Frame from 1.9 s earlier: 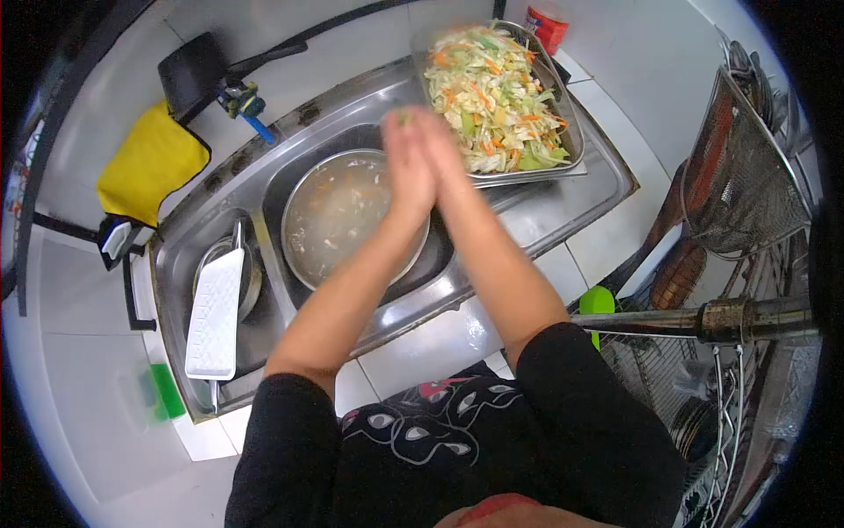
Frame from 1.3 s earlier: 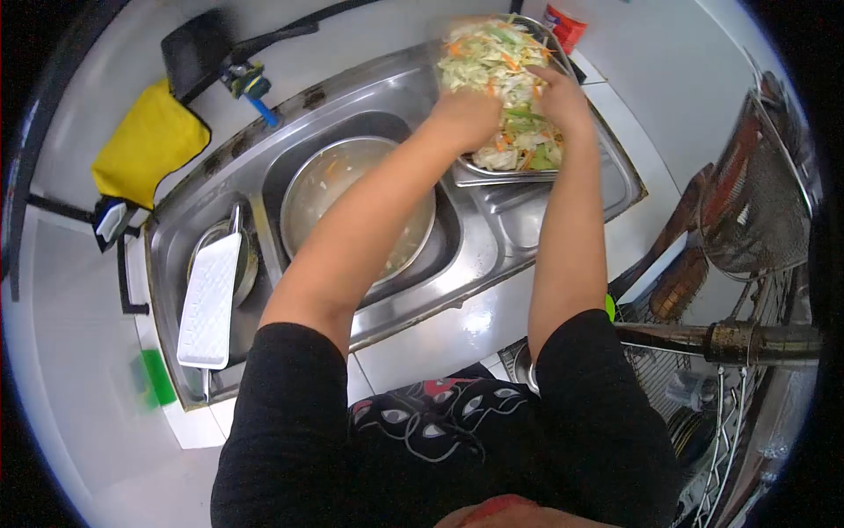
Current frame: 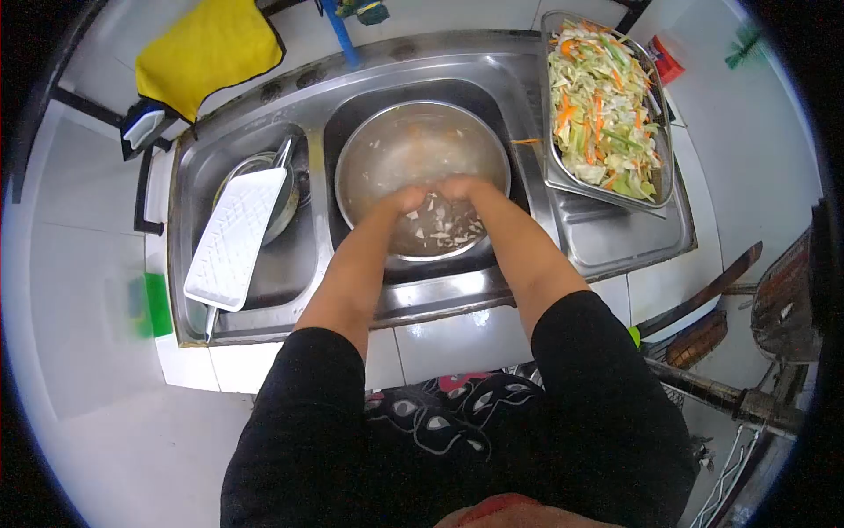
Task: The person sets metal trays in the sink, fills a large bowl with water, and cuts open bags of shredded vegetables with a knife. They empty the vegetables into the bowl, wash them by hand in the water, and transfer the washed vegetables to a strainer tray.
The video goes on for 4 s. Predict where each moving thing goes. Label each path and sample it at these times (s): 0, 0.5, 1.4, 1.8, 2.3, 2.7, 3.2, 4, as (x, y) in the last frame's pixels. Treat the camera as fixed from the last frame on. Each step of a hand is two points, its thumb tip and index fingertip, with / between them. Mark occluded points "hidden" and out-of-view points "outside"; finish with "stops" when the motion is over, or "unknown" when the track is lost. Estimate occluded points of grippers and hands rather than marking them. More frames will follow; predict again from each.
left hand: (430, 189)/(433, 196) (434, 231)/(425, 237) (479, 191)/(462, 181) (496, 206)/(498, 208) (617, 94)/(620, 89) (585, 73)/(586, 63) (518, 135)/(521, 129) (474, 115)/(474, 103)
right hand: (430, 190)/(423, 196) (420, 224)/(420, 228) (414, 253)/(418, 243) (422, 267)/(421, 248) (433, 276)/(437, 252) (443, 252)/(445, 237) (635, 90)/(639, 82) (658, 88)/(659, 76)

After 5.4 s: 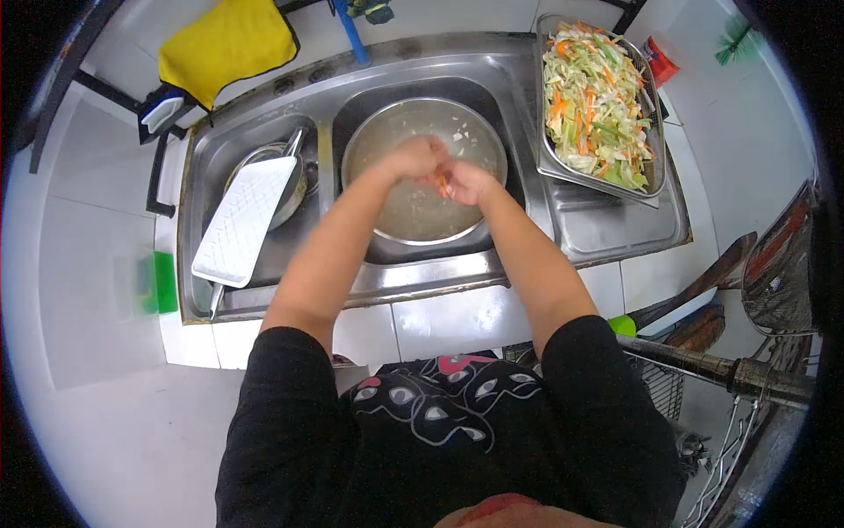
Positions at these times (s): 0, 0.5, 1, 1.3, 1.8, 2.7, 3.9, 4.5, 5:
left hand: (442, 162)/(442, 161) (476, 92)/(472, 85) (401, 146)/(395, 144) (450, 171)/(451, 170) (467, 222)/(458, 229) (425, 166)/(413, 144) (405, 204)/(405, 190) (250, 446)/(225, 442) outside
right hand: (436, 158)/(425, 164) (456, 101)/(445, 105) (600, 85)/(606, 82) (587, 84)/(587, 78) (477, 147)/(472, 148) (422, 172)/(412, 168) (457, 147)/(441, 144) (370, 197)/(330, 171) (293, 499)/(270, 493)

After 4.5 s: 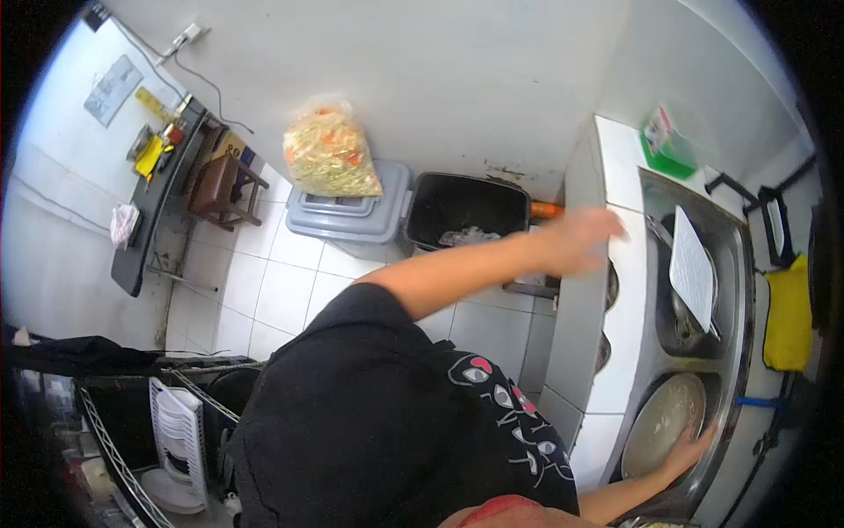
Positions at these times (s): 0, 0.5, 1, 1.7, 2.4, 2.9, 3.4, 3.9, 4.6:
clear plastic bag of shredded vegetables: (328, 153) (336, 157) (344, 165) (364, 130) (465, 228) (417, 250) (413, 254) (444, 237) (456, 192)
batch of shredded cabbage and carrots: hidden hidden hidden hidden hidden hidden (298, 87) (255, 129) (170, 255)
left hand: (600, 261)/(620, 239) (299, 138)/(277, 122) (294, 122)/(296, 122) (285, 49)/(294, 47) (476, 47)/(491, 75) (363, 128)/(386, 157) (369, 122)/(384, 157) (411, 108)/(433, 154) (437, 102)/(457, 131)
right hand: (692, 429)/(718, 414) (409, 187)/(418, 158) (349, 158)/(355, 148) (310, 135)/(321, 128) (411, 224)/(439, 238) (347, 261)/(376, 254) unknown

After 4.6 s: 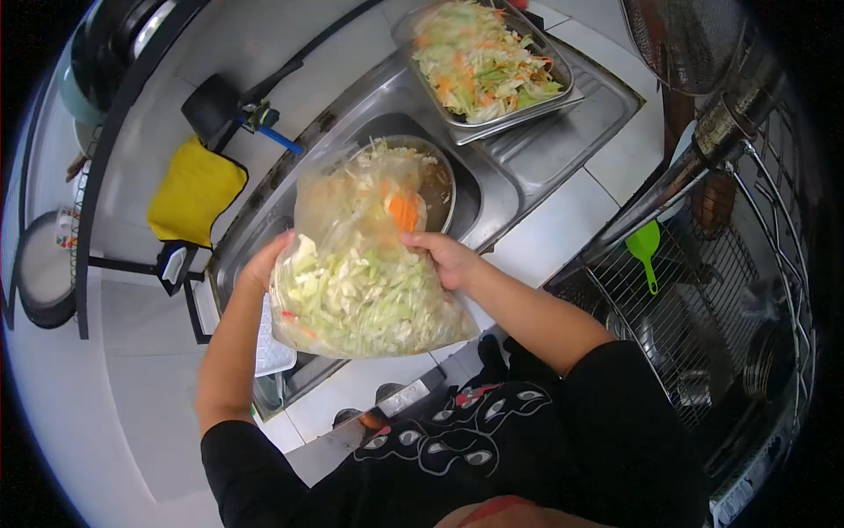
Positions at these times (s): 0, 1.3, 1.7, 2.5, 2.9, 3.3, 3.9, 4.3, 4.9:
clear plastic bag of shredded vegetables: (363, 264) (355, 272) (345, 265) (344, 262) (327, 271) (338, 295) (305, 318) (262, 496) outside
batch of shredded cabbage and carrots: (393, 172) (405, 196) stops
left hand: (291, 232)/(309, 231) (259, 237)/(286, 234) (265, 243)/(271, 237) (266, 265)/(249, 250) (253, 294)/(237, 293) (275, 313)/(256, 295) (217, 339)/(192, 337) (138, 486)/(125, 487) outside
right hand: (400, 232)/(382, 242) (343, 202)/(340, 200) (380, 163)/(356, 167) (368, 141)/(380, 131) (359, 135)/(349, 102) (322, 166)/(293, 138) (232, 155)/(226, 147) (86, 300)/(89, 294) outside

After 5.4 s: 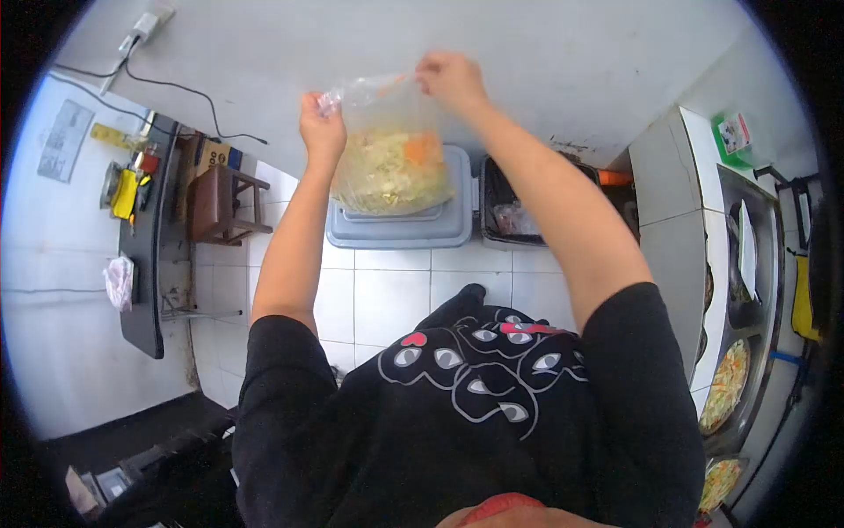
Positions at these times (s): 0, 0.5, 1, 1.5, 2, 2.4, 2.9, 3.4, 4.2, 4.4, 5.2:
clear plastic bag of shredded vegetables: (389, 152) (406, 163) (406, 163) hidden hidden hidden hidden hidden hidden hidden hidden
batch of shredded cabbage and carrots: (725, 384) (725, 384) (725, 384) (725, 384) (723, 390) (713, 383) (716, 385) (713, 384) (702, 382) (711, 386) (711, 382)
left hand: (335, 105)/(329, 101) (341, 108)/(329, 78) (698, 212)/(713, 199) (733, 365)/(739, 367) (709, 399)/(725, 399) (706, 387)/(717, 384) (715, 391)/(724, 387) (724, 388)/(738, 383) (724, 385)/(733, 380) (728, 392)/(736, 387) (714, 373)/(717, 371)
right hand: (420, 77)/(421, 77) (594, 159)/(592, 148) (709, 450)/(711, 446) (703, 462)/(705, 459) (711, 409)/(721, 406) (703, 396)/(717, 392) (713, 402)/(724, 397) (722, 403)/(736, 397) (723, 396)/(730, 395) (730, 401)/(736, 397) (704, 405)/(712, 398)

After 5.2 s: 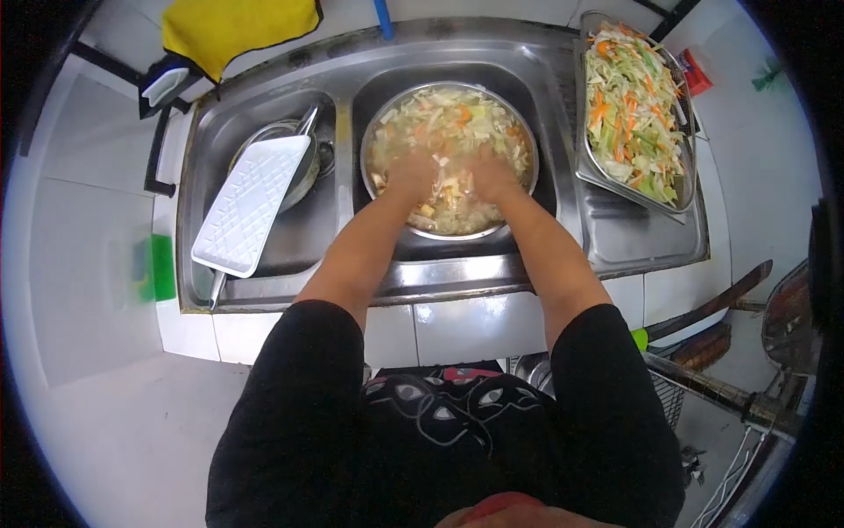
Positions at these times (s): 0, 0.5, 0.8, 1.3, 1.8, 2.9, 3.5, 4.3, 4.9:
left hand: (425, 182)/(424, 167) (449, 171)/(438, 131) (431, 217)/(438, 156) (429, 178)/(428, 153) (451, 166)/(435, 128) (439, 138)/(432, 127) (435, 205)/(433, 146) (417, 168)/(413, 141) (412, 188)/(417, 166)
right hand: (477, 191)/(468, 166) (465, 173)/(472, 127) (462, 225)/(456, 173) (470, 189)/(458, 168) (465, 153)/(465, 122) (470, 137)/(482, 130) (463, 199)/(455, 147) (446, 201)/(438, 139) (466, 190)/(444, 158)

